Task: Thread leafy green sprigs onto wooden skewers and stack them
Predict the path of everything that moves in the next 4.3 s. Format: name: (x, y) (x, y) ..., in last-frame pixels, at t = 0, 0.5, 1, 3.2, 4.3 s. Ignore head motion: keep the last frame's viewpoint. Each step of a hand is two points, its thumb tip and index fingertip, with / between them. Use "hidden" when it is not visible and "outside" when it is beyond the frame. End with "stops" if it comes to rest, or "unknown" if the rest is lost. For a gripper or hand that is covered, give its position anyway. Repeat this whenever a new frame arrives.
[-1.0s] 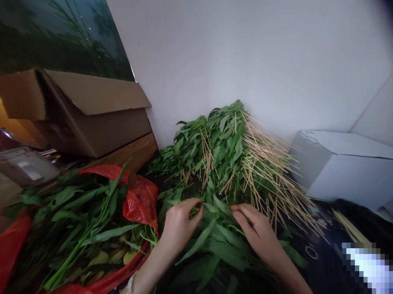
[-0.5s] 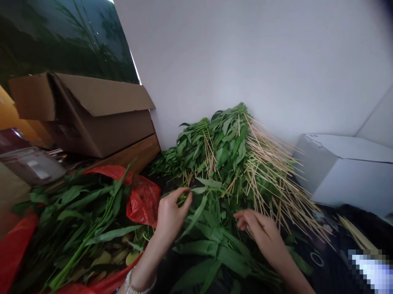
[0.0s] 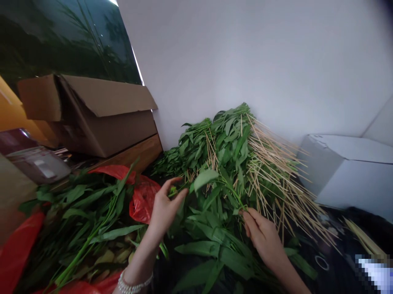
leafy green sprig: (225, 188) (220, 187) (218, 198) (215, 208) (217, 212)
left hand: (186, 188)/(183, 180) (185, 181)/(180, 171) (190, 191)/(196, 186) (211, 268)/(228, 262) (172, 184)/(176, 186)
right hand: (243, 213)/(242, 226) (239, 214)/(242, 231) (237, 220)/(232, 219) (233, 224)/(227, 221) (231, 225)/(230, 234)

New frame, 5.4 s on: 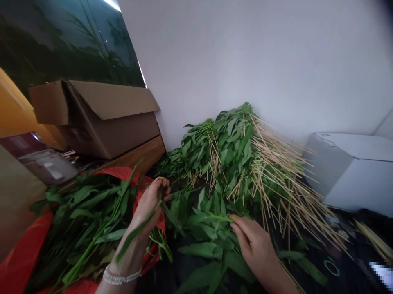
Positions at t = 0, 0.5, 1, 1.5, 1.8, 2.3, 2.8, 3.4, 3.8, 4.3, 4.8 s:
leafy green sprig: (220, 217) (219, 220) (220, 222) (225, 217) (222, 221) (223, 224) (221, 219) (223, 220) (225, 223) (226, 225) (233, 215)
left hand: (163, 178)/(164, 186) (213, 220)/(217, 214) (206, 222)/(208, 227) (168, 178)/(171, 188) (198, 198)/(193, 201) (217, 227)/(223, 224) (205, 209)/(207, 215) (214, 206)/(210, 208) (220, 229)/(220, 228) (222, 231)/(220, 237) (192, 186)/(192, 190)
right hand: (236, 225)/(229, 218) (234, 229)/(225, 216) (230, 230)/(224, 225) (236, 224)/(230, 219) (236, 226)/(228, 218) (234, 228)/(226, 219) (233, 227)/(227, 227) (234, 226)/(229, 219) (234, 231)/(225, 223) (235, 231)/(226, 228) (246, 221)/(239, 215)

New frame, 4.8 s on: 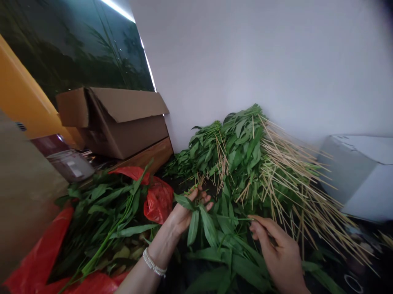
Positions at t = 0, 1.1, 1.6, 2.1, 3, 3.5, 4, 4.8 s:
thin leafy green sprig: hidden hidden hidden (245, 228) (239, 214) (237, 216) (232, 226) (224, 236)
left hand: (201, 188)/(200, 192) (241, 229)/(243, 218) unknown
right hand: (256, 226)/(249, 219) (246, 233)/(237, 226) (256, 224)/(250, 222) (246, 232)/(239, 227) (255, 222)/(251, 217) (253, 224)/(247, 223) (242, 230)/(236, 230) (235, 238)/(229, 237)

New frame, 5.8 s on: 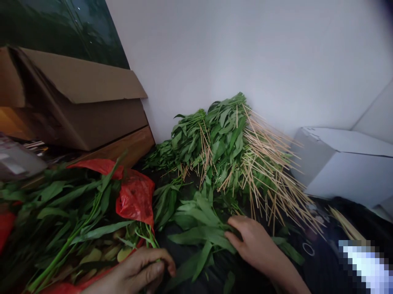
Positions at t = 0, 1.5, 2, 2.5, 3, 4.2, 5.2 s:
long leafy green sprig: (212, 222) (214, 200) (211, 187) (210, 186) (212, 195) (214, 202) (220, 184)
right hand: (229, 232)/(228, 235) (234, 212)/(230, 207) (239, 206)/(232, 209) (237, 207)/(230, 215) (232, 210)/(228, 222) (229, 212)/(227, 229) (242, 204)/(235, 213)

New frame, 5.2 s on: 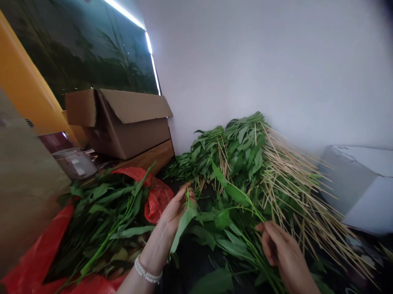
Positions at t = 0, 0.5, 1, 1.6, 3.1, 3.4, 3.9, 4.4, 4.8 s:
long leafy green sprig: (241, 198) (238, 205) (227, 210) (233, 223) (233, 227) (231, 226) (231, 228) (230, 238) (237, 242)
right hand: (265, 222)/(257, 232) (261, 223)/(252, 234) (251, 230)/(244, 236) (248, 233)/(240, 232) (247, 237)/(243, 239) (245, 236)/(242, 245) (244, 242)/(239, 248) (242, 243)/(240, 255) (245, 237)/(246, 256)

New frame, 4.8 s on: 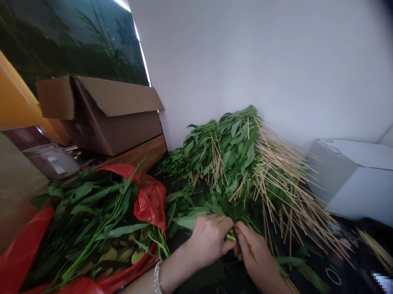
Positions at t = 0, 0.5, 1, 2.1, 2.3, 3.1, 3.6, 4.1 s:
long leafy green sprig: (228, 235) (217, 228) (184, 232) (187, 231) (187, 232) hidden hidden hidden
branching leafy green sprig: hidden hidden (233, 227) (267, 195) (279, 187) (234, 206) (232, 214) (232, 207)
left hand: (230, 234)/(228, 235) (211, 198)/(211, 211) (186, 187)/(187, 192) (189, 189)/(192, 189) (190, 185)/(193, 185) (191, 178)/(192, 174) (227, 210)/(236, 209) (196, 195)/(206, 184)
right hand: (236, 230)/(237, 248) (259, 218)/(250, 228) (246, 238)/(249, 247) (279, 213)/(276, 208) (281, 211)/(279, 207) (254, 218)/(249, 214) (248, 222)/(240, 219) (254, 219)/(249, 217)

